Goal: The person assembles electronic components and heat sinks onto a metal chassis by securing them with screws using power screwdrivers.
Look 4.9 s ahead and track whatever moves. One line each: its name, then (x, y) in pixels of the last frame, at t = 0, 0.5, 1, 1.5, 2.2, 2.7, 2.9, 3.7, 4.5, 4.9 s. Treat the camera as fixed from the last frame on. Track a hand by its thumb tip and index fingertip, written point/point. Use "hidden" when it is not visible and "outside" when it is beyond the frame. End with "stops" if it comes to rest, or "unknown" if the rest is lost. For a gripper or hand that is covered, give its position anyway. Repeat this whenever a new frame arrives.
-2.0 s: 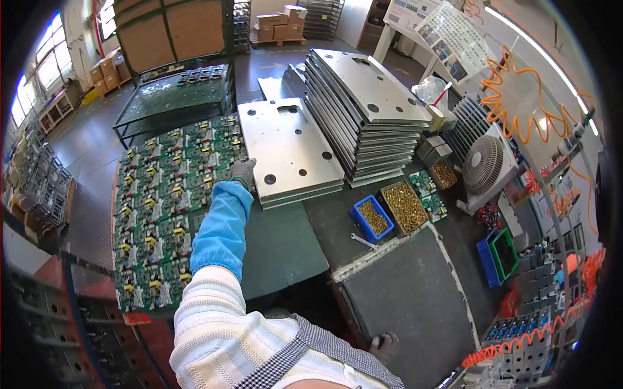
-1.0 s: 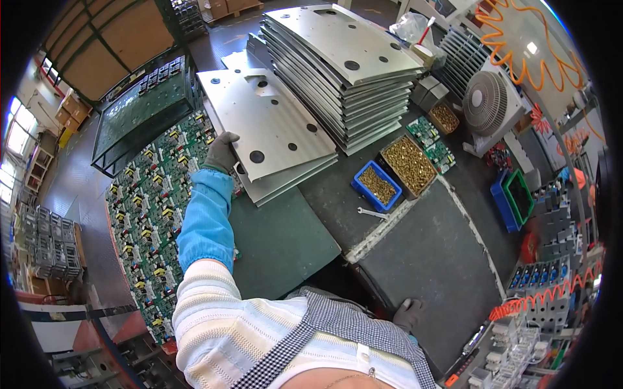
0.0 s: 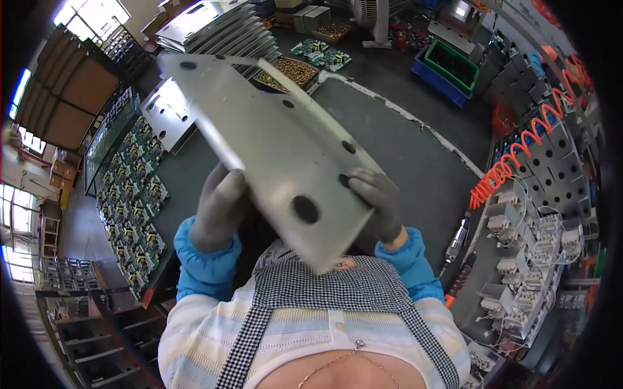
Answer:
silver metal chassis plate with holes: (277, 151) (364, 182) (360, 179) (363, 183) stops
green circuit board: (331, 59) (331, 59) (331, 59) (336, 58) (387, 145) (407, 182) (397, 179) stops
left hand: (232, 179)/(262, 150) (293, 184)/(282, 173) (300, 170)/(298, 164) (337, 64)/(333, 63) (369, 132)/(380, 132) (373, 177)/(373, 170) (371, 182)/(370, 185) (368, 187)/(368, 189) stops
right hand: (351, 196)/(352, 181) (437, 224)/(423, 217) (436, 209)/(450, 204) (395, 179)/(411, 169) (417, 173)/(419, 169) (418, 191)/(419, 184) (408, 188)/(409, 180) (404, 205)/(410, 200) stops

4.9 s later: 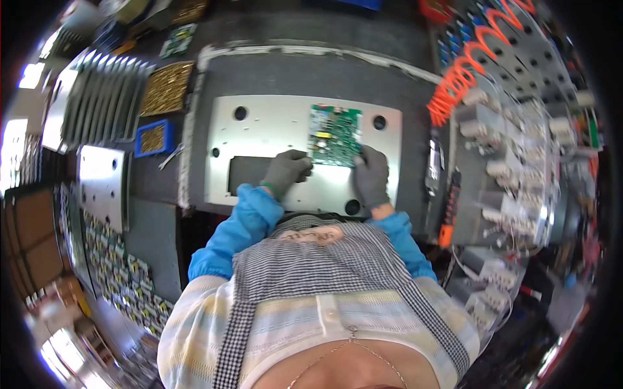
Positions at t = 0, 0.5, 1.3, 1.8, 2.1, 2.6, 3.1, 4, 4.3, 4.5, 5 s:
orange and black electric screwdriver: (451, 209) (451, 209) (448, 220) (459, 197) (452, 159) (458, 163) (422, 192) (440, 154) (433, 122) (429, 114) (400, 76)
left hand: (310, 160)/(311, 159) (168, 131)/(158, 129) (154, 133)/(153, 131) (179, 123)/(183, 119) (307, 138)/(318, 138) (301, 146)/(311, 154) (313, 153)/(326, 166) (306, 159)/(313, 162) (312, 162)/(311, 157) stops
right hand: (358, 160)/(363, 149) (450, 184)/(446, 165) (453, 212)/(445, 197) (463, 182)/(475, 170) (447, 153)/(454, 123) (481, 180)/(485, 119) (406, 179)/(417, 155) (424, 132)/(440, 119) (413, 104)/(429, 97) (405, 100)/(416, 96) (373, 82)/(382, 76)

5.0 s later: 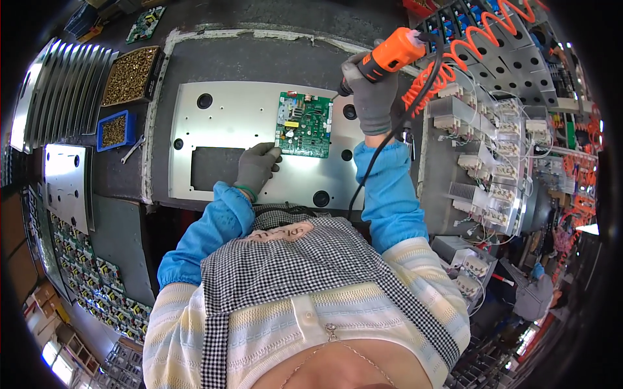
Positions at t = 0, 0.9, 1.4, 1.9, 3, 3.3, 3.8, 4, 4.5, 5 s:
orange and black electric screwdriver: (378, 63) (378, 130) (376, 129) (345, 131) (329, 129) (355, 122) (361, 112) (371, 94) (329, 62) (311, 50)
left hand: (278, 150)/(277, 148) (261, 141)/(276, 148) (262, 139)/(275, 148) (262, 153)/(271, 156) (256, 149)/(265, 152) (258, 145)/(270, 152) (258, 141)/(272, 146) (250, 145)/(267, 146) (259, 149)/(267, 144) (253, 144)/(265, 143)
right hand: (346, 68)/(355, 62) (356, 130)/(383, 86) (353, 125)/(385, 90) (306, 134)/(343, 97) (282, 148)/(299, 92) (326, 127)/(353, 80) (342, 104)/(363, 82) (341, 84)/(374, 63) (296, 64)/(307, 58) (277, 69)/(288, 48)

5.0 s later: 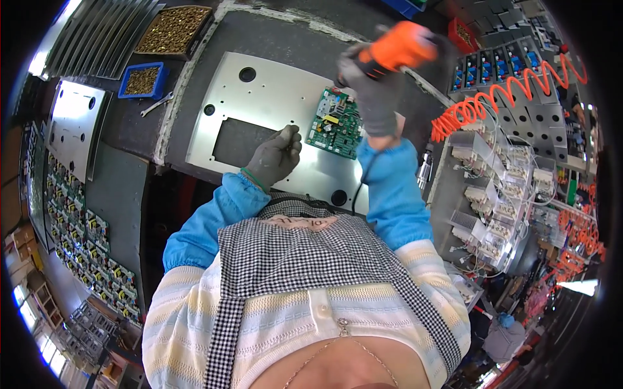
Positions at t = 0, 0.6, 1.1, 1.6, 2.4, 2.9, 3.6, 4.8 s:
orange and black electric screwdriver: (383, 55) (430, 161) (436, 196) (438, 197) (431, 192) (417, 159) (465, 214) (441, 222)
left hand: (285, 128)/(297, 130) (304, 129)/(311, 143) (319, 145)/(326, 156) (326, 146)/(329, 156) (314, 156)/(321, 155) (284, 145)/(290, 137) (175, 43)/(160, 36) (159, 45)/(170, 39)
right hand: (347, 62)/(362, 47) (405, 152)/(441, 121) (422, 183)/(446, 160) (428, 184)/(448, 166) (401, 172)/(414, 164) (380, 156)/(398, 134) (443, 201)/(461, 183) (420, 183)/(418, 175)

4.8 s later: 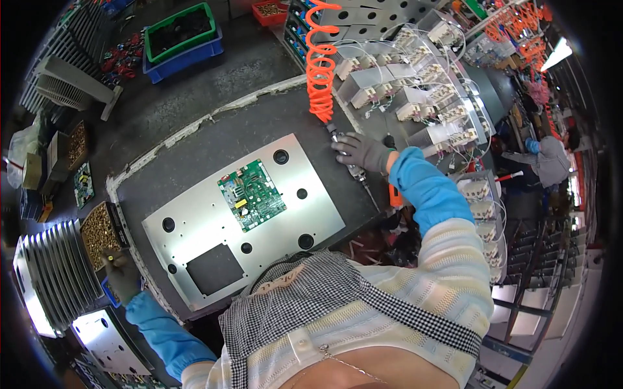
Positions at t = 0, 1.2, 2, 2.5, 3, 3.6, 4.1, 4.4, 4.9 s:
silver metal chassis plate with holes: (240, 220) (240, 220) (233, 221) (268, 245) (256, 216) stops
green circuit board: (251, 195) (251, 195) (251, 195) (275, 211) (267, 190) stops
silver pneumatic screwdriver: (349, 159) (293, 239) (327, 238) (344, 202) (326, 180) (329, 195) (324, 191) (330, 178) (346, 175)
metal bracket housing a circuit board: hidden hidden hidden hidden outside outside (199, 41) (175, 150) (182, 157)
brass screw: hidden (209, 263) (238, 249) (244, 160) (215, 117) (213, 124) (212, 117) (245, 100) (309, 104)
left hand: (102, 259)/(103, 249) (199, 266)/(214, 259) (256, 287)/(236, 273) (241, 300)/(214, 297) (174, 124)/(162, 115) outside (180, 46)/(175, 51) (177, 147)/(171, 150) (170, 149)/(163, 151)
right hand: (352, 158)/(344, 155) (308, 272)/(295, 251) (354, 269)/(323, 251) (380, 244)/(359, 181) (364, 212)/(339, 160) (351, 222)/(331, 161) (350, 216)/(336, 166) (349, 208)/(337, 158) (350, 209)/(341, 161)

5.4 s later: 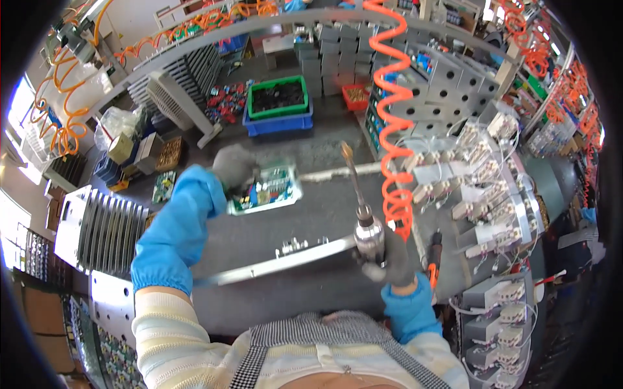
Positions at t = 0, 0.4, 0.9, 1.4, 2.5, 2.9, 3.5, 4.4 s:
silver metal chassis plate with holes: (282, 266) (290, 251) (288, 247) (295, 263) (304, 273) (284, 284) stops
silver pneumatic screwdriver: (370, 238) (353, 207) (370, 312) (364, 313) (378, 293) (374, 303) (328, 275) (321, 268)
metal bracket housing a circuit board: (265, 188) (289, 219) (291, 213) (310, 241) (305, 230) (284, 234) stops
brass screw: (347, 150) (307, 93) (329, 223) (349, 238) (348, 226) hidden hidden hidden
left hand: (254, 172)/(251, 171) (276, 184)/(271, 177) (276, 171)/(274, 165) (281, 180)/(281, 173) (273, 172)/(272, 165) (249, 140)/(260, 130) (260, 152)/(271, 144) (254, 147)/(268, 138)
right hand: (363, 267)/(360, 226) (349, 238)/(349, 200) (369, 336)/(368, 297) (360, 333)/(361, 301) (382, 296)/(368, 288) (384, 316)/(365, 304) (339, 282)/(321, 273) (338, 270)/(314, 267)

